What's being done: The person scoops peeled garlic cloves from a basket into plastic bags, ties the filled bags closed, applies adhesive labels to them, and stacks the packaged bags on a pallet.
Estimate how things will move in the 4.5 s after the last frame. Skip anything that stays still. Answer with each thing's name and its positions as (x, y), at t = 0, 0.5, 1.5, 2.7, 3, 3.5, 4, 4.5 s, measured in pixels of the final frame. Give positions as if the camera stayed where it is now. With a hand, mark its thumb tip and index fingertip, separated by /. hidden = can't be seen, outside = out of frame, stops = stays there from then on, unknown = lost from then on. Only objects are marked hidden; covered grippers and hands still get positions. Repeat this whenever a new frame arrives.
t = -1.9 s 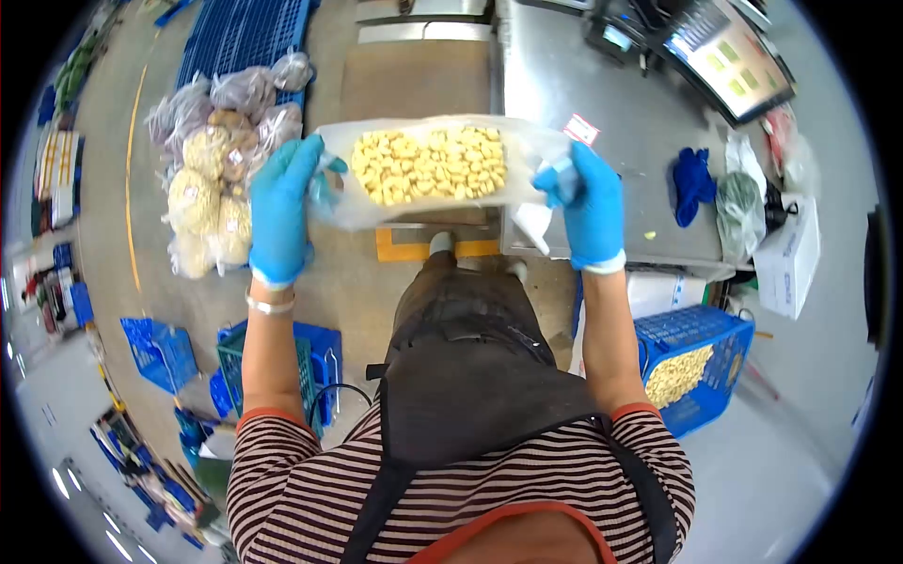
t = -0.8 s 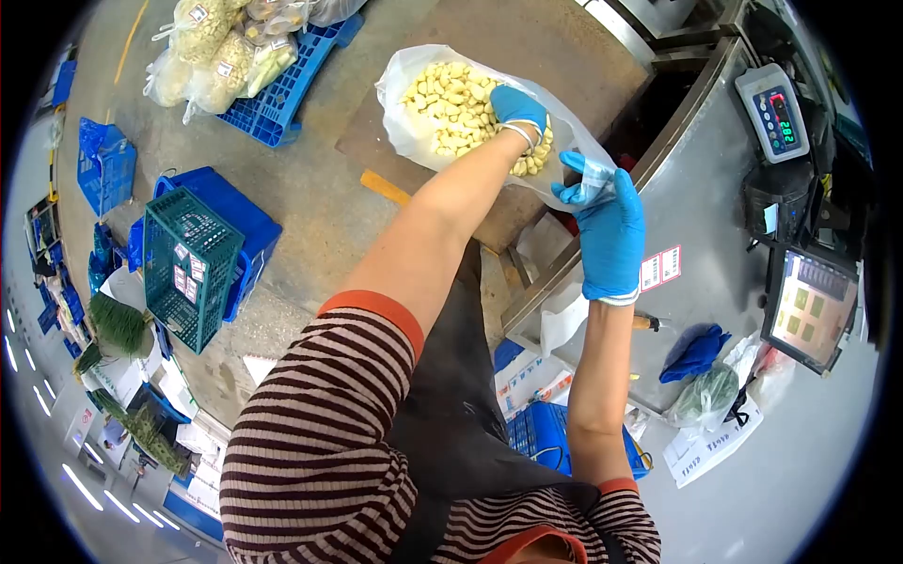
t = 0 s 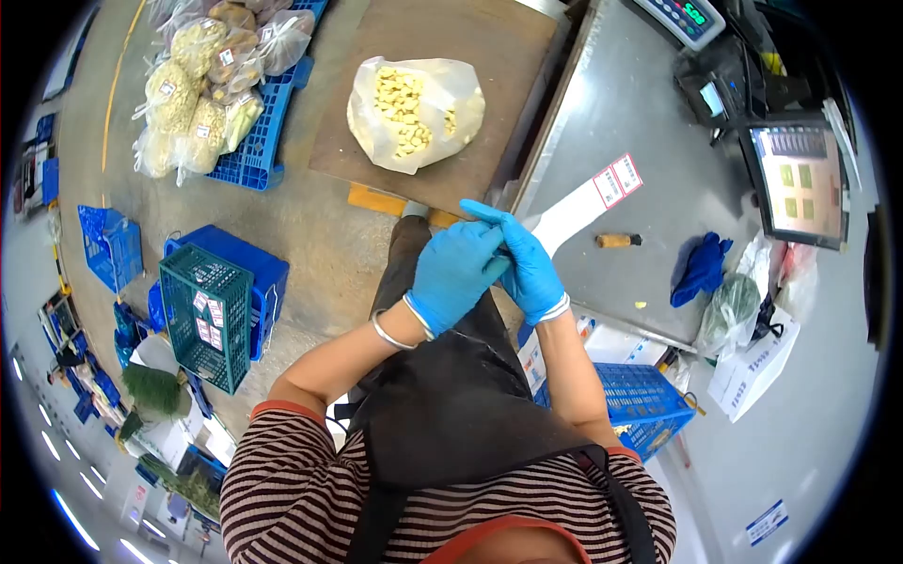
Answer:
left hand: (502, 249)/(498, 236) (329, 147)/(340, 134) (311, 123)/(326, 111) (330, 105)/(345, 86) (329, 97)/(345, 72) (310, 113)/(319, 99) (568, 198)/(576, 170) (657, 334)/(673, 321)
right hand: (509, 214)/(476, 209) (412, 120)/(395, 108) (387, 140)/(394, 135) (477, 105)/(478, 92) (479, 88)/(479, 84) (464, 152)/(445, 154) (664, 373)/(668, 361) (700, 416)/(703, 413)

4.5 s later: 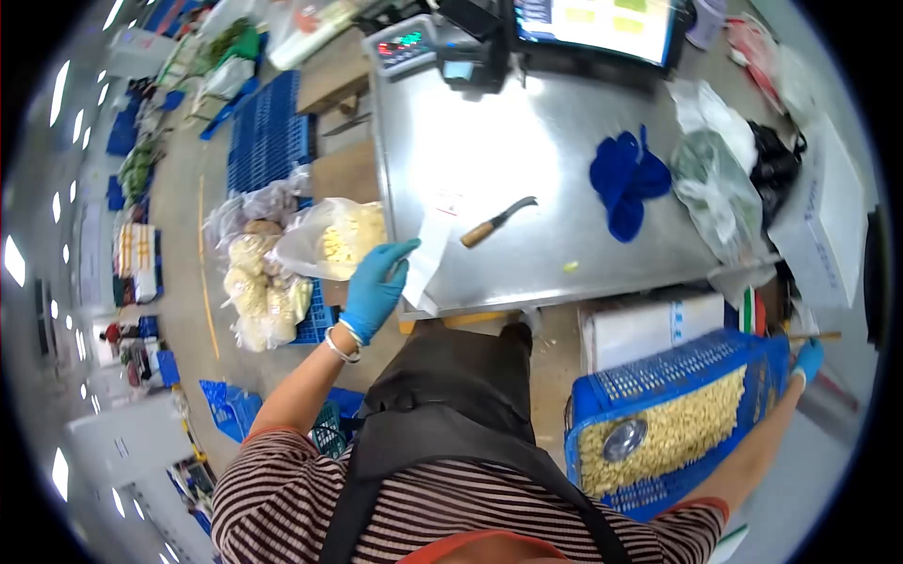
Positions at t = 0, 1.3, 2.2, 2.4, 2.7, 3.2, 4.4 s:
small steel bowl: (624, 439) (608, 451) hidden hidden hidden hidden hidden
handful of peeled garlic cloves: hidden hidden (307, 270) (328, 246) hidden hidden hidden
left hand: (405, 264)/(415, 244) (425, 334)/(434, 325) (280, 323)/(284, 312) (263, 330)/(266, 320) (255, 311)/(258, 303) (271, 299)/(275, 292) (283, 264)/(291, 247)
right hand: (812, 341)/(815, 334) (642, 409)/(639, 402) (304, 259)/(301, 256) (324, 233)/(328, 237) (326, 253)/(327, 252) (330, 299)/(335, 294) (304, 255)/(309, 255)

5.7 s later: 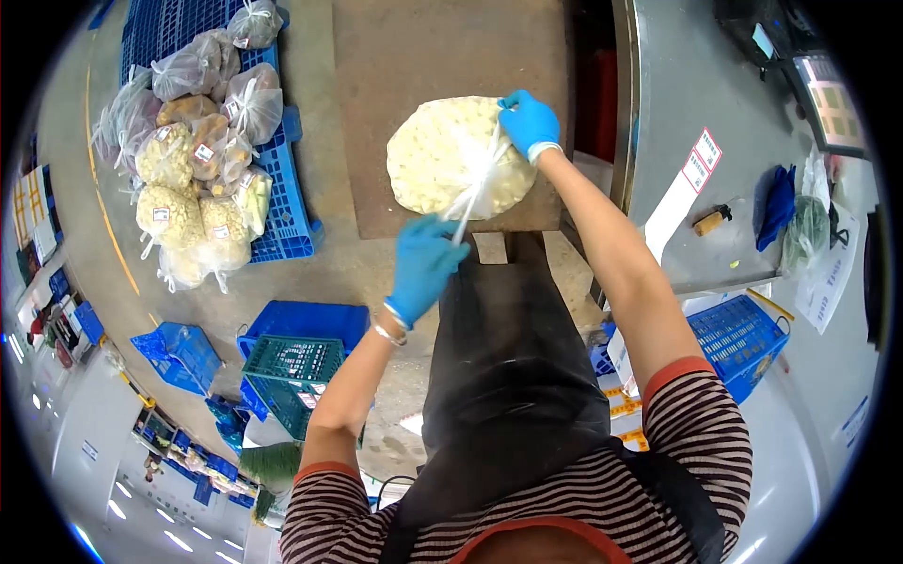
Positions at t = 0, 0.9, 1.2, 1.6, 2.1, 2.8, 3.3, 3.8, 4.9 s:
white label backing strip: (673, 206) (673, 206) (673, 206) (668, 215) (661, 235) (671, 247) (666, 216) stops
red-bordered adhesive label: (696, 171) (696, 171) (696, 171) (696, 171) (685, 200) (690, 199) (765, 195) (489, 185) (457, 176)
left hand: (453, 240)/(454, 238) (460, 206)/(457, 207) (461, 240)/(463, 227) (642, 265)/(633, 246) (700, 224)/(684, 224) (703, 229)/(692, 227) (640, 246)/(646, 201) (466, 123)/(476, 126) (431, 127)/(442, 114)
right hand: (506, 110)/(508, 109) (498, 108)/(496, 107) (502, 117)/(503, 104) (669, 257)/(688, 229) (696, 274)/(695, 258) (717, 224)/(714, 212) (784, 229)/(786, 217) (501, 212)/(495, 191) (442, 203)/(458, 147)

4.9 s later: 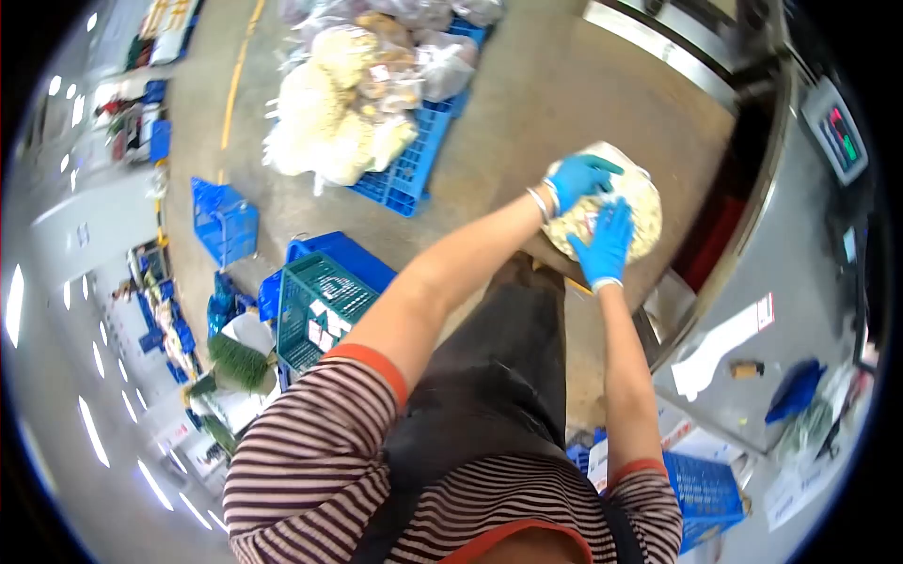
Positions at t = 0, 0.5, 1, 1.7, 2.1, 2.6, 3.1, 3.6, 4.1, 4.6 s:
large plastic bag of peeled garlic: (607, 206) (446, 202) (214, 157) (241, 127) hidden hidden hidden hidden hidden hidden
smaller plastic bag for peeled garlic: hidden hidden hidden hidden hidden (679, 391) (649, 415) (612, 500) (663, 539) (680, 545)
red-bordered adhesive label: (591, 226) (421, 222) hidden hidden hidden hidden hidden hidden hidden hidden
left hand: (609, 177)/(620, 174) (363, 162)/(385, 198) (223, 152)/(231, 166) (380, 211)/(384, 213) (654, 354)/(645, 344) (684, 349)/(684, 340) (695, 364)/(690, 351) (618, 496)/(617, 491) (704, 491)/(710, 480) (705, 547)/(716, 544)
right hand: (574, 237)/(610, 204) (624, 278)/(659, 258) (452, 238)/(466, 217) (463, 315)/(477, 302) (587, 403)/(578, 398) (695, 400)/(706, 394) (612, 429)/(611, 426) (593, 506)/(592, 501) outside (668, 549)/(671, 542)

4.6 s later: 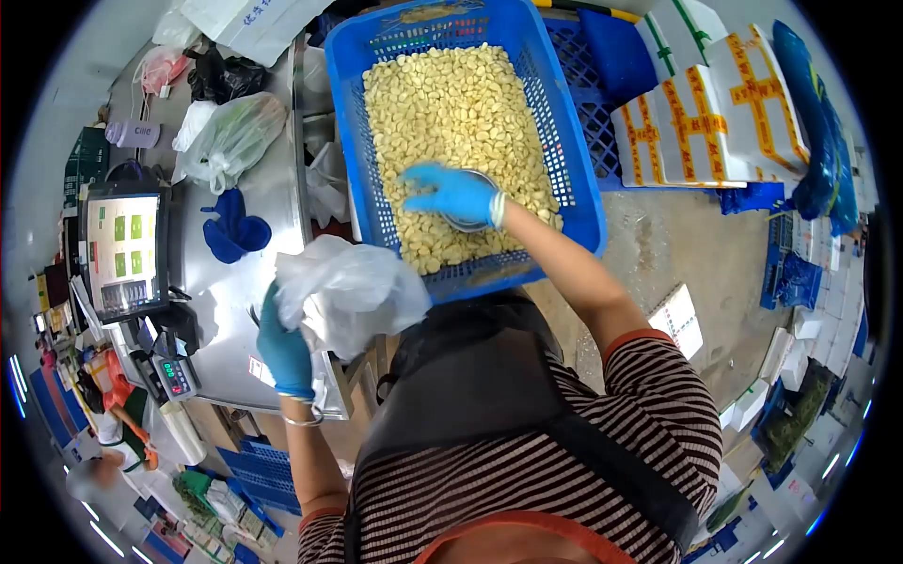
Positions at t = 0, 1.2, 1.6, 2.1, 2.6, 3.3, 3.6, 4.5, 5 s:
smaller plastic bag for peeled garlic: (350, 293) (292, 219) (277, 165) (408, 74) (437, 96) (416, 110) (418, 110) (417, 99) (405, 92)
small steel bowl: (468, 200) (468, 200) (466, 228) (437, 111) (457, 141) (480, 199) (475, 200) (466, 219) (431, 79)
left hand: (289, 316)/(275, 286) (273, 251)/(274, 232) (270, 212)/(265, 182) (373, 106)/(378, 88) (411, 126)/(406, 105) (391, 126)/(396, 123) (391, 135)/(398, 130) (389, 114)/(395, 116) (379, 96)/(389, 102)
right hand: (422, 200)/(424, 184) outside (468, 193)/(471, 193) (430, 114)/(424, 106) (470, 121)/(462, 123) (494, 182)/(490, 183) (492, 179)/(484, 178) (477, 201)/(476, 204) (443, 71)/(437, 47)

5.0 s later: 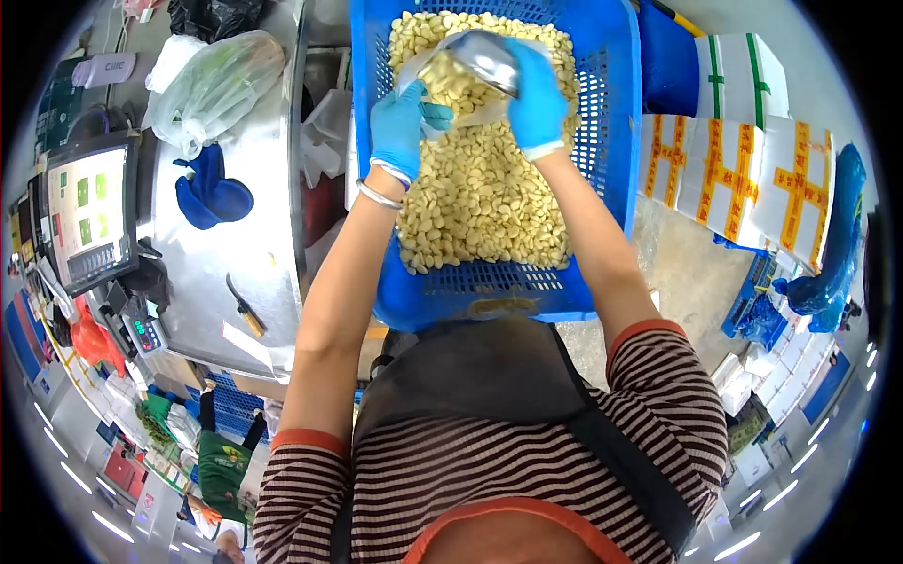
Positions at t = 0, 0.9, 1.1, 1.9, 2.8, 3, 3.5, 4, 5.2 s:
smaller plastic bag for peeled garlic: (454, 85) (430, 230) (357, 399) (229, 403) (218, 381) (215, 384) (208, 399) (212, 404) (231, 466)
small steel bowl: (483, 61) (518, 176) (518, 176) (518, 176) (518, 176) (518, 176) hidden hidden hidden
left hand: (418, 83)/(428, 91) (329, 270)/(356, 257) (282, 410)/(308, 391) (230, 427)/(232, 418) (215, 418)/(217, 409) (213, 418)/(215, 408) (212, 418)/(215, 407) (221, 422)/(223, 412) (232, 480)/(235, 473)
right hand: (511, 71)/(515, 39) (582, 128)/(552, 120) (502, 324)/(472, 336) (216, 378)/(218, 368) (210, 343)/(206, 339) (206, 354)/(204, 350) (222, 357)/(212, 355) (215, 393)/(205, 390) (209, 445)/(215, 441)

